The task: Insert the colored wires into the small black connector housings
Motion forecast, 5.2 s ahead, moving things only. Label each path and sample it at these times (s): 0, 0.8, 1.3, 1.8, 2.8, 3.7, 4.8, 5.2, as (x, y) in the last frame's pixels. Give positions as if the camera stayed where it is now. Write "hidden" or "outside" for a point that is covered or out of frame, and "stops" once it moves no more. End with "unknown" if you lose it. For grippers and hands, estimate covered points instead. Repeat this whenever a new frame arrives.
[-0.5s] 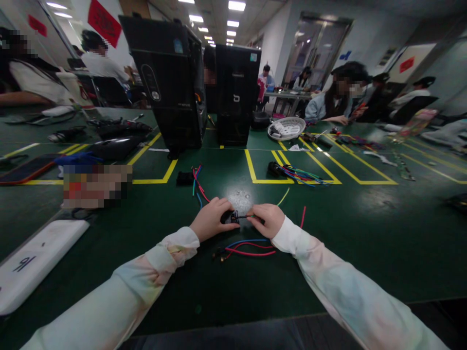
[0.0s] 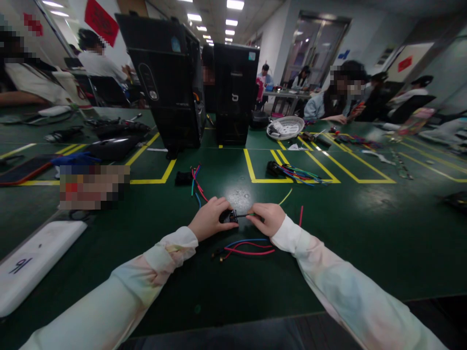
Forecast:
yellow-green wire with black sleeved end: (283, 200) (285, 204) (285, 205) (290, 215) (286, 209) (273, 197) (283, 203) (286, 204)

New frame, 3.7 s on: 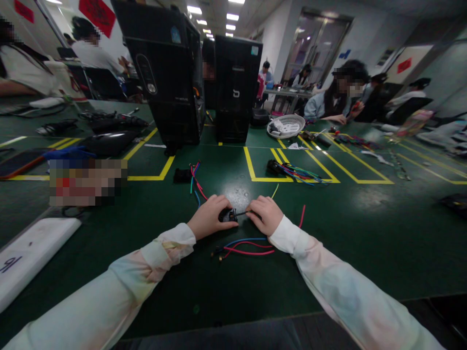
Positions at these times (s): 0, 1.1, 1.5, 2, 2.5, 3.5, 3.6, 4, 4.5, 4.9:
yellow-green wire with black sleeved end: (274, 195) (284, 202) (287, 203) (286, 208) (286, 201) (286, 206) (286, 200) (283, 202) (292, 216) (288, 202)

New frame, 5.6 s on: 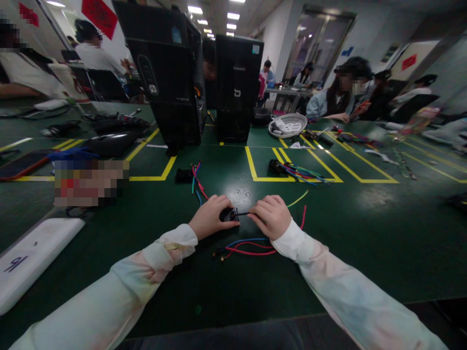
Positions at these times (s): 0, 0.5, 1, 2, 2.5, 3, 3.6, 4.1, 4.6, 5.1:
yellow-green wire with black sleeved end: (293, 204) (291, 208) (294, 212) (290, 208) (283, 199) (282, 197) (281, 196) (289, 211) (291, 204) (293, 202)

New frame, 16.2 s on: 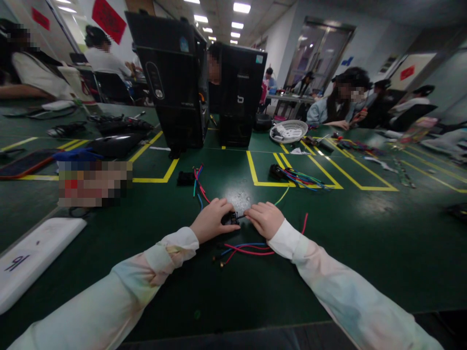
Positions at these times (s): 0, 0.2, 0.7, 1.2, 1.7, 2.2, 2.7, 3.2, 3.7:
yellow-green wire with black sleeved end: (280, 199) (281, 205) (281, 199) (283, 202) (283, 204) (281, 200) (282, 204) (285, 208) (281, 202)

